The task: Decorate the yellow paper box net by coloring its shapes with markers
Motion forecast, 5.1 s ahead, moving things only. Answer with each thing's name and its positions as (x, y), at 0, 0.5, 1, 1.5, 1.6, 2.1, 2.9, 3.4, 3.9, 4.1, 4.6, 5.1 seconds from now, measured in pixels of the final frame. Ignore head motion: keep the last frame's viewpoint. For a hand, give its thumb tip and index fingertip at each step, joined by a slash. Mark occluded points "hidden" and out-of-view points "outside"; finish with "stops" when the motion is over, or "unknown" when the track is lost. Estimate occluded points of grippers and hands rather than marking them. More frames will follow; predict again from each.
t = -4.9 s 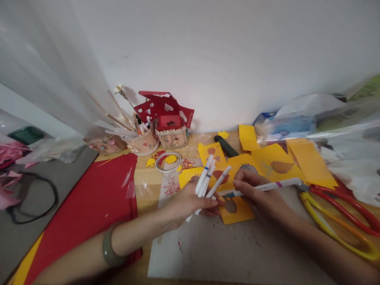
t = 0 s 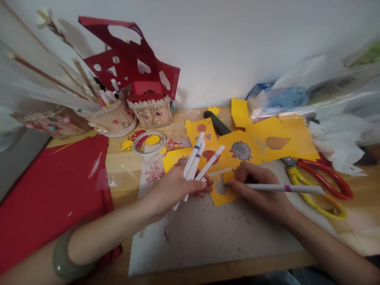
white marker with purple band: (274, 188) (270, 187) (270, 187) (270, 187) (270, 187) (271, 187) (269, 190) (265, 190) (264, 190) (264, 190) (265, 190) (282, 186)
right hand: (231, 179)/(247, 188) (230, 179)/(244, 188) (231, 179)/(245, 189) (231, 179)/(243, 187) (231, 179)/(244, 187) (230, 179)/(244, 188) (227, 183)/(241, 190) (225, 182)/(238, 190) (225, 182)/(239, 190) (227, 183)/(241, 191) (227, 182)/(241, 190) (234, 174)/(250, 182)

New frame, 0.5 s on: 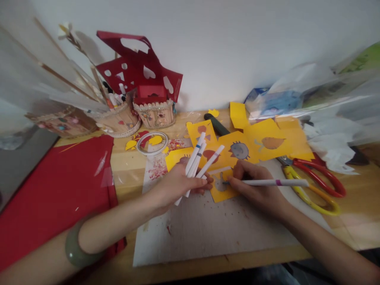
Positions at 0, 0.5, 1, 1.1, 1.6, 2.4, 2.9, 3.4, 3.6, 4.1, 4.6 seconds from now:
white marker with purple band: (266, 183) (266, 182) (266, 183) (266, 183) (267, 183) (265, 186) (261, 186) (261, 186) (261, 186) (261, 186) (277, 181)
right hand: (229, 176)/(242, 185) (230, 177)/(243, 185) (230, 176)/(242, 184) (230, 176)/(242, 184) (229, 177)/(242, 184) (226, 180)/(239, 186) (224, 179)/(237, 186) (225, 180)/(238, 187) (226, 180)/(239, 188) (226, 179)/(239, 186) (232, 171)/(247, 179)

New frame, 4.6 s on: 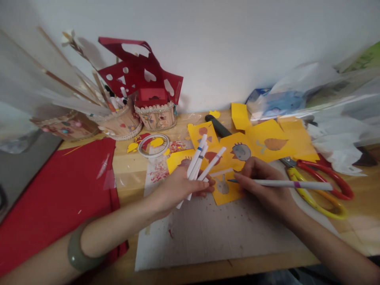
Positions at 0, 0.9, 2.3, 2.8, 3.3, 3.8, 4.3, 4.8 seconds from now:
white marker with purple band: (280, 184) (269, 189) (265, 192) (267, 190) (272, 188) (270, 189) (270, 188) (294, 182)
right hand: (234, 174)/(250, 181) (234, 182)/(246, 189) (228, 183)/(241, 192) (230, 182)/(243, 190) (234, 181)/(247, 190) (233, 181)/(247, 190) (233, 181)/(246, 189) (240, 170)/(257, 182)

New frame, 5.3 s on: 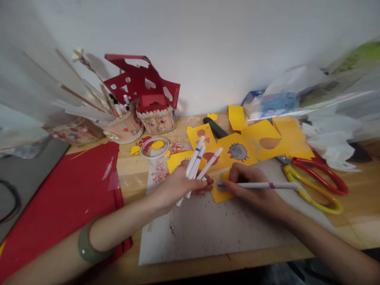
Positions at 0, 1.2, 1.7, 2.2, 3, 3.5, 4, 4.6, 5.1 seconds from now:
white marker with purple band: (260, 185) (267, 179) (264, 183) (264, 181) (259, 184) (256, 184) (257, 185) (258, 183) (267, 181)
left hand: (209, 182)/(210, 176) (212, 182)/(211, 175) (213, 183)/(211, 173) (213, 183)/(212, 170) (211, 183)/(209, 171) (211, 183)/(210, 174) (212, 183)/(210, 169) (212, 184)/(211, 168) (212, 183)/(211, 175)
right hand: (225, 180)/(238, 187) (230, 175)/(244, 181) (232, 180)/(245, 186) (232, 178)/(246, 184) (227, 180)/(239, 186) (223, 179)/(235, 186) (225, 180)/(236, 186) (225, 178)/(237, 185) (232, 175)/(244, 183)

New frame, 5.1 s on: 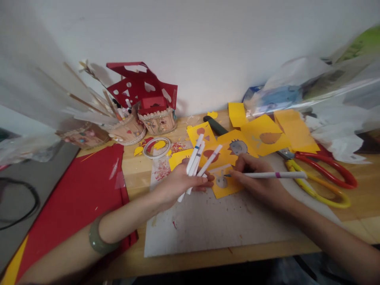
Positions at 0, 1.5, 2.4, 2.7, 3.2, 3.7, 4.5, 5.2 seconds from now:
white marker with purple band: (266, 175) (263, 175) (268, 179) (265, 182) (261, 181) (264, 178) (264, 178) (261, 181)
left hand: (211, 179)/(211, 172) (210, 179)/(209, 165) (210, 179)/(210, 166) (210, 179)/(209, 166) stops
right hand: (231, 171)/(244, 178) (230, 173)/(242, 179) (228, 177)/(243, 183) (228, 178)/(243, 186) (226, 178)/(241, 186) (229, 176)/(243, 184) (231, 175)/(244, 183) (226, 179)/(241, 187)

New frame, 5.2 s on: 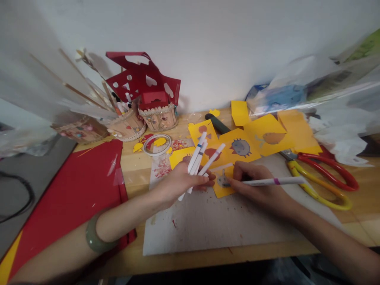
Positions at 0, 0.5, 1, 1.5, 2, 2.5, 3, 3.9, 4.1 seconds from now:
white marker with purple band: (265, 182) (283, 164) (291, 166) (278, 162) (277, 159) (264, 172) (260, 188) (254, 149) (250, 153)
bunch of white markers: (197, 162) (196, 163) (197, 163) (171, 141) (163, 137) (163, 137) (157, 130) (187, 148) (189, 148)
yellow paper box net: (229, 151) (229, 151) (229, 151) (229, 151) (222, 149) (223, 150) (225, 154) (221, 149) (221, 149)
left hand: (212, 178)/(211, 162) (212, 178)/(212, 172) (213, 179)/(214, 173) (193, 151)/(191, 146) (185, 143)/(181, 139) (185, 144)/(183, 141) (180, 140)/(179, 136) (209, 167)/(209, 155) (210, 168)/(210, 155)
right hand: (229, 178)/(244, 187) (242, 157)/(260, 169) (248, 154)/(259, 164) (271, 144)/(270, 144) (251, 151)/(265, 152) (238, 164)/(248, 164) (237, 172)/(243, 174) (225, 139)/(235, 157) (222, 143)/(235, 161)

